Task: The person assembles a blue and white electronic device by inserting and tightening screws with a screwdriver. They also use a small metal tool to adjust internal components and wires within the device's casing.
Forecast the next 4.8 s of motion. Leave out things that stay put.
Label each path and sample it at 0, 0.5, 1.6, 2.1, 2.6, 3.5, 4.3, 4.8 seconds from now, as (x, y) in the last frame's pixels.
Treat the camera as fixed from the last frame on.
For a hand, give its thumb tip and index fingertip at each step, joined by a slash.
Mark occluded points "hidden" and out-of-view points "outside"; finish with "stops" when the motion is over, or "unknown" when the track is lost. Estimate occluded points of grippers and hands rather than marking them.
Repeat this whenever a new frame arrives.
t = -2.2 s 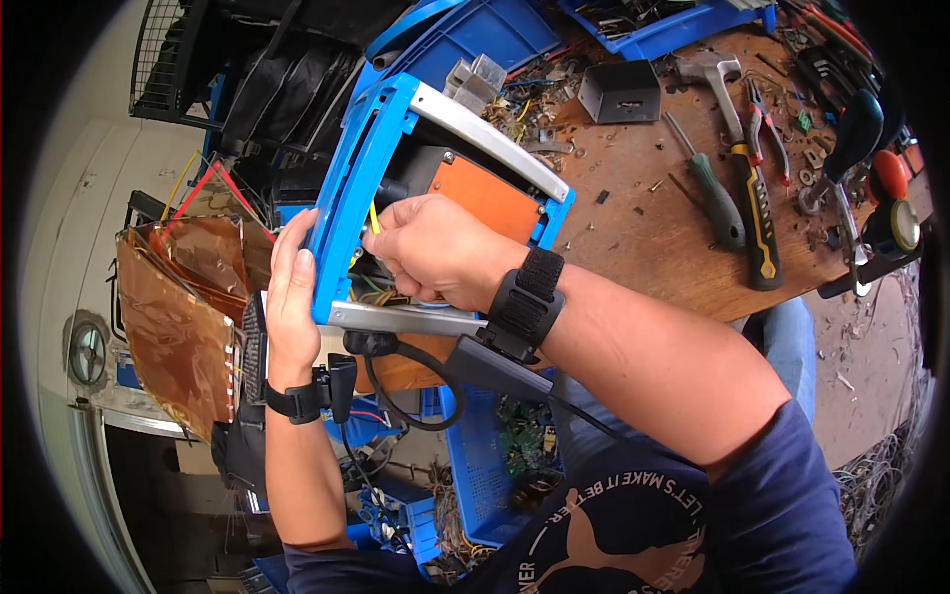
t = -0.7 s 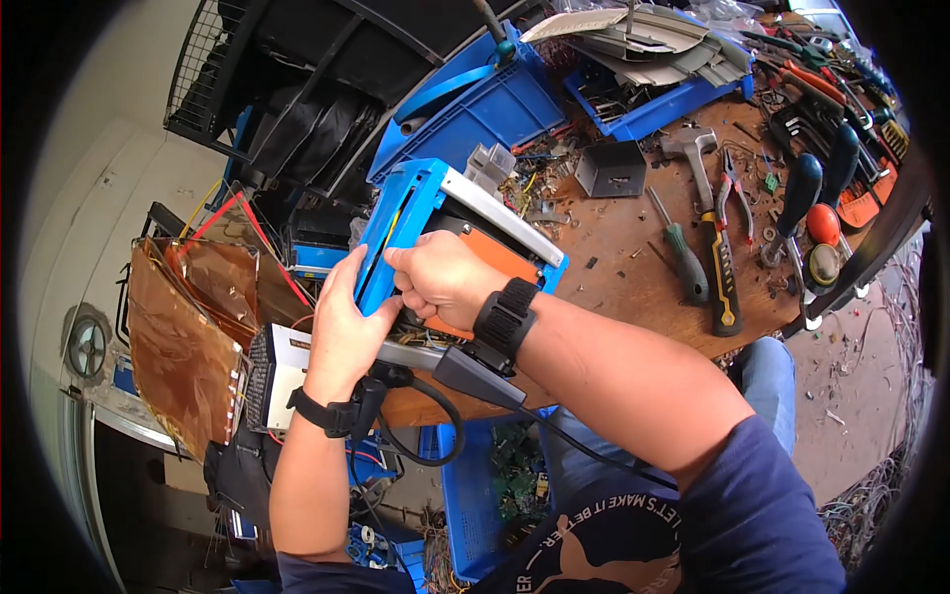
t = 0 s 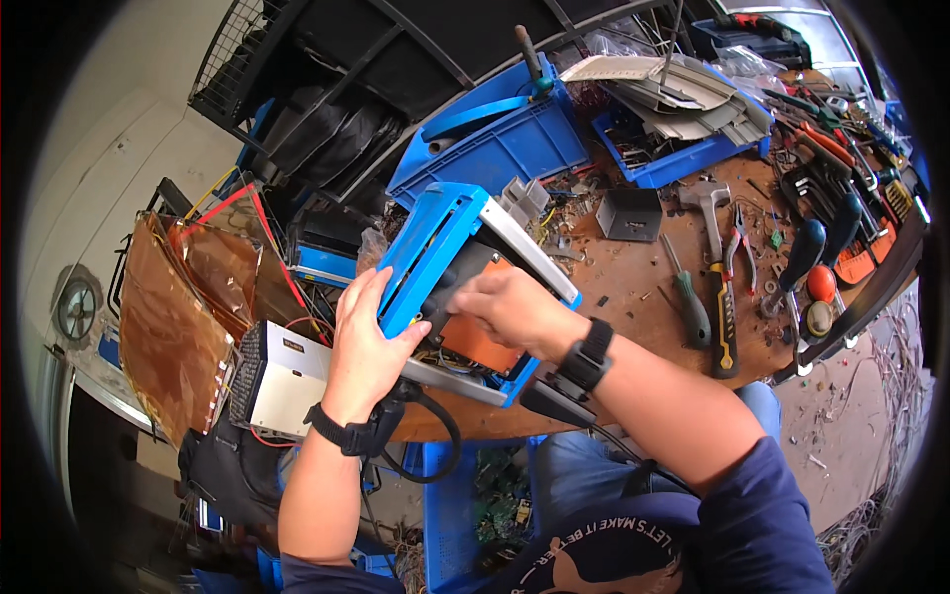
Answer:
left hand: (415, 329)/(383, 273) (426, 323)/(376, 279) (360, 263)/(347, 255) (364, 261)/(356, 254) (359, 261)/(353, 255) (354, 260)/(349, 255) (375, 267)/(365, 260) (373, 260)/(368, 254)
right hand: (457, 297)/(454, 312) (513, 245)/(530, 236) (652, 370)/(648, 360) (658, 376)/(655, 365) (657, 373)/(653, 360) (664, 381)/(666, 369) (670, 378)/(668, 375) (672, 377)/(671, 374)

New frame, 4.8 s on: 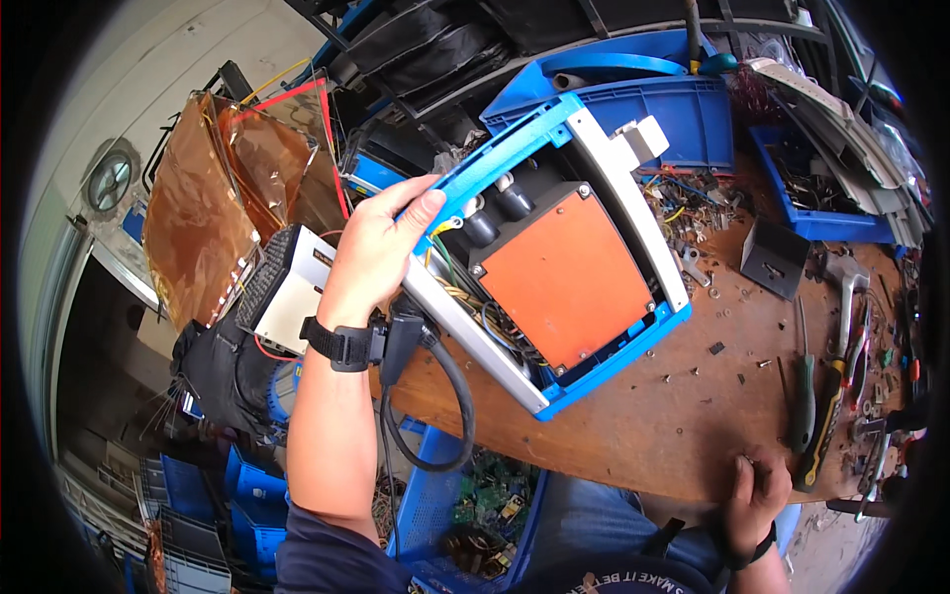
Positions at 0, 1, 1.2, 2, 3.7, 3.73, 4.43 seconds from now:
green-handled screwdriver: (805, 380) (805, 380) (805, 380) (805, 380) (805, 380) (805, 380) (801, 359)
left hand: (446, 193)/(439, 182) (419, 176)/(425, 180) (409, 172)/(422, 180) (399, 174)/(420, 178) (406, 176)/(426, 178) (406, 174)/(427, 177) (464, 209)/(441, 171)
right hand: (743, 461)/(745, 459) (738, 457)/(739, 449) (742, 454)/(742, 446) (739, 457)/(740, 446) (711, 374)/(715, 355) (714, 350)/(716, 328) (790, 410)/(811, 395)

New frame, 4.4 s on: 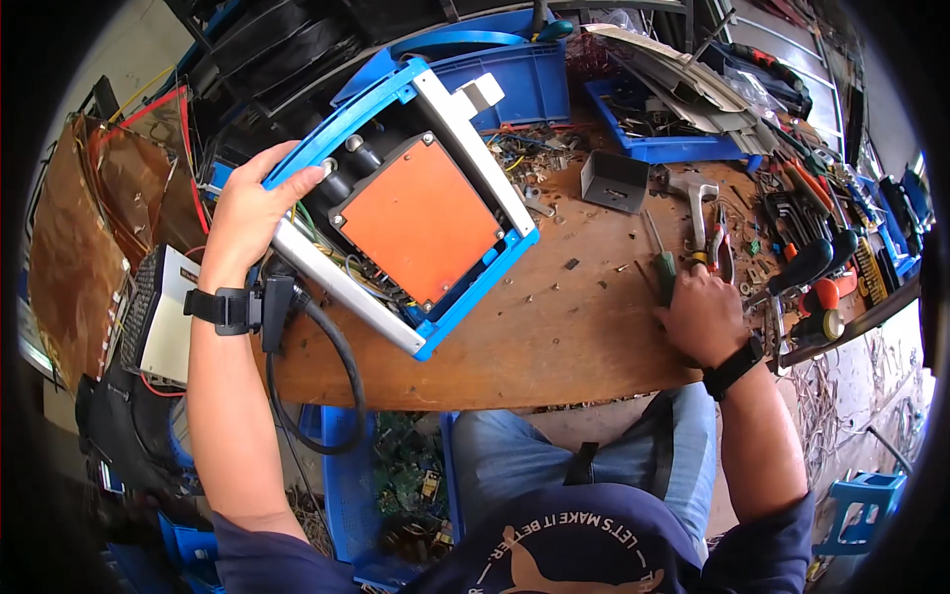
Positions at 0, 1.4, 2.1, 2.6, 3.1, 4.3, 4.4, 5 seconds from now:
green-handled screwdriver: (663, 264) (497, 135) (565, 176) (522, 184) (504, 178) (530, 161) (519, 154) (441, 132)
left hand: (323, 175)/(300, 148) (312, 191)/(302, 146) (299, 203)/(292, 146) (303, 209)/(299, 147) (294, 206)/(287, 149) (296, 209)/(287, 151) (296, 209)/(286, 153) (304, 199)/(300, 146)
right hand: (666, 309)/(684, 293) (529, 144)/(538, 120) (586, 193)/(595, 163) (551, 209)/(559, 174) (524, 202)/(536, 162) (556, 192)/(563, 137) (545, 180)/(551, 132) (459, 137)/(471, 108)

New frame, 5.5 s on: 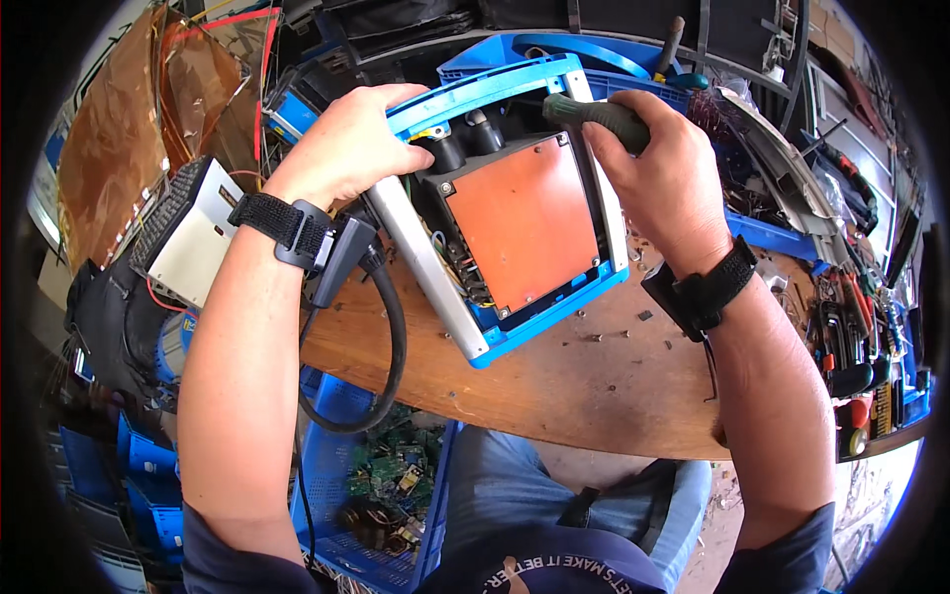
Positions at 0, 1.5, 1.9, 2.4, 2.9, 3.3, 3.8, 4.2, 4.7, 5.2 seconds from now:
blue and white electronic device with orange panel: (502, 208) (508, 209) (512, 209) (518, 213) (539, 223) (550, 224) (507, 216) (496, 209) stops
green-handled screwdriver: (582, 114) (583, 113) (589, 119) (604, 133) (639, 204) (635, 210) (618, 176) (599, 149) (604, 154) (603, 156)
left hand: (425, 161)/(425, 95) (416, 165)/(425, 98) (414, 167)/(425, 100) (418, 179)/(426, 98) (470, 261)/(444, 128) (506, 216)/(479, 86) (480, 178)/(496, 84) (460, 157)/(483, 78) stops
right hand: (595, 127)/(615, 111) (602, 126)/(625, 116) (603, 121)/(628, 136) (609, 148)/(637, 138) (649, 218)/(654, 213) (633, 234)/(654, 211) (612, 212)/(643, 192) (598, 172)/(616, 159) (607, 178)/(619, 171) (609, 177)/(618, 178)

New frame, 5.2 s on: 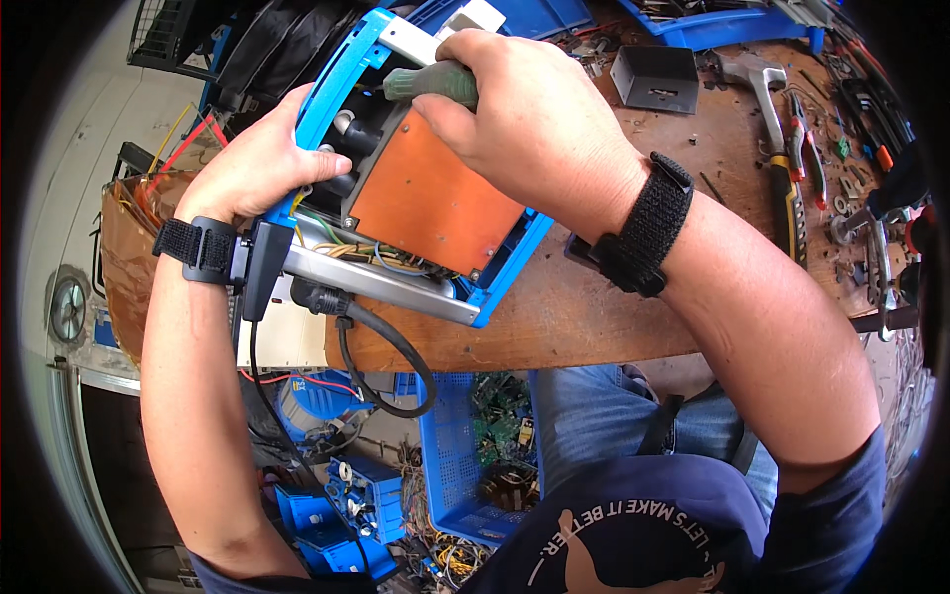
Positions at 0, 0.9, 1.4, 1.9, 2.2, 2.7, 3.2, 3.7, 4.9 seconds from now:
blue and white electronic device with orange panel: (413, 178) (413, 179) (410, 186) (413, 184) (401, 185) (406, 189) (402, 187) (394, 189) (418, 187)
green-handled screwdriver: (419, 85) (420, 88) (411, 100) (463, 110) (456, 115) (425, 99) (441, 107) (439, 103) (430, 113)
left hand: (343, 168)/(326, 92) (348, 164)/(326, 88) (377, 179)/(354, 93) (300, 181)/(304, 165) (350, 248)/(305, 162) (315, 257)/(300, 156) (311, 256)/(298, 154) (324, 250)/(298, 154) (303, 245)/(284, 153)
right hand: (434, 98)/(460, 86) (428, 106)/(459, 81) (414, 128)/(444, 85) (462, 121)/(480, 108) (477, 79)/(471, 120) (439, 103)/(460, 126) (465, 57)/(450, 90) (460, 69)/(467, 122) (421, 152)/(438, 117)

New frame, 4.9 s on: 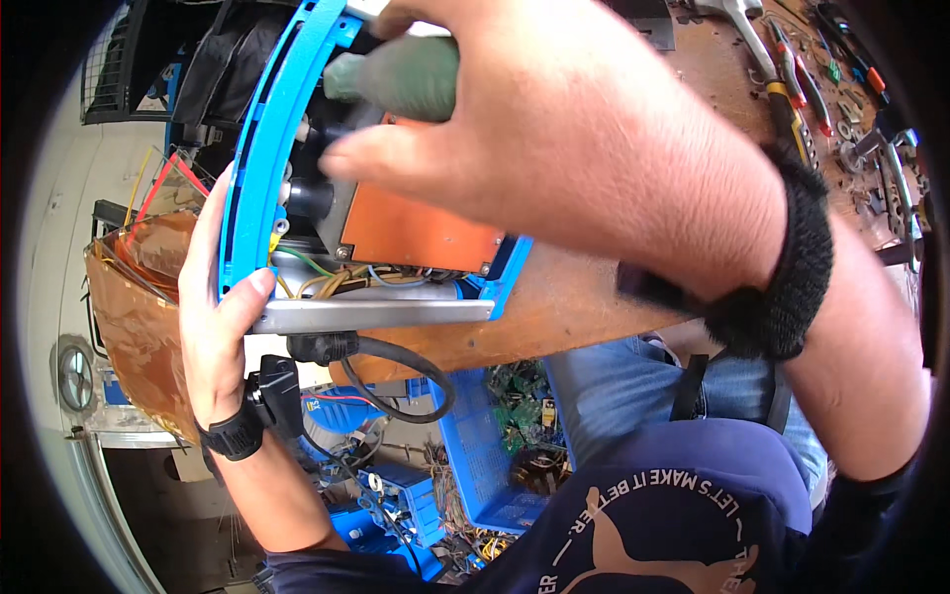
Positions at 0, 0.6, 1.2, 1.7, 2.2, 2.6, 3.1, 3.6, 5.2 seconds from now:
blue and white electronic device with orange panel: (389, 175) (366, 171) (388, 176) (409, 186) (404, 183) (402, 182) (400, 183) stops
green-handled screwdriver: (383, 79) (394, 81) (310, 71) (353, 94) (340, 101) (354, 89) (352, 89) (348, 85) (341, 94)
left hand: (267, 266)/(235, 169) (283, 276)/(248, 171) (260, 217)/(236, 174) (284, 208)/(262, 175) (295, 208)/(275, 168) stops
right hand: (380, 126)/(393, 83) (385, 99)/outside (308, 68)/(321, 33) (375, 91)/(374, 47) (403, 106)/(376, 76) (398, 93)/(393, 49) (376, 86)/(374, 54) (364, 81)/(348, 39) (364, 106)/(331, 39)

